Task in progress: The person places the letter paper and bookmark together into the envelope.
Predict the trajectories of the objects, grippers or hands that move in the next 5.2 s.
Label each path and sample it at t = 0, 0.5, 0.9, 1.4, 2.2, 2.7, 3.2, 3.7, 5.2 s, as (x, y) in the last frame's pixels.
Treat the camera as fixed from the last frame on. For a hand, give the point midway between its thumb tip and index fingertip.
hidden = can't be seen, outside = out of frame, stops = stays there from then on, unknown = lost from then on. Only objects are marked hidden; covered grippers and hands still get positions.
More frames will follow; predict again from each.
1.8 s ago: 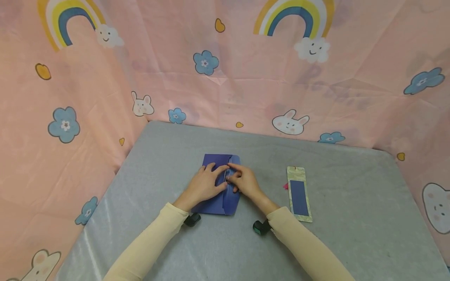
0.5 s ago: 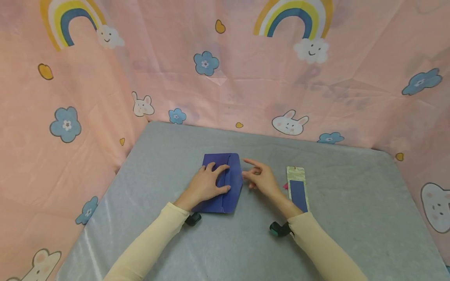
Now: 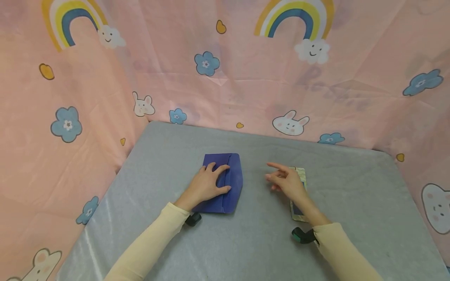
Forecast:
patterned letter paper with blue bookmark: (299, 194) (299, 194) (299, 194) (299, 195) (299, 195) (300, 195) (300, 191) (296, 187) (267, 187)
right hand: (273, 169) (300, 171) (308, 175) (305, 180) (305, 180) (305, 184) (308, 179) (305, 176) (275, 177)

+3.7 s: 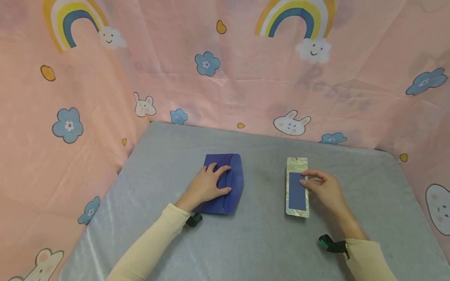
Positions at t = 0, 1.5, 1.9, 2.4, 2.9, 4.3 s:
patterned letter paper with blue bookmark: (297, 187) (267, 187) (258, 191) (250, 194) (247, 198) (243, 186)
right hand: (306, 176) (276, 177) (267, 180) (258, 182) (254, 185) (253, 174)

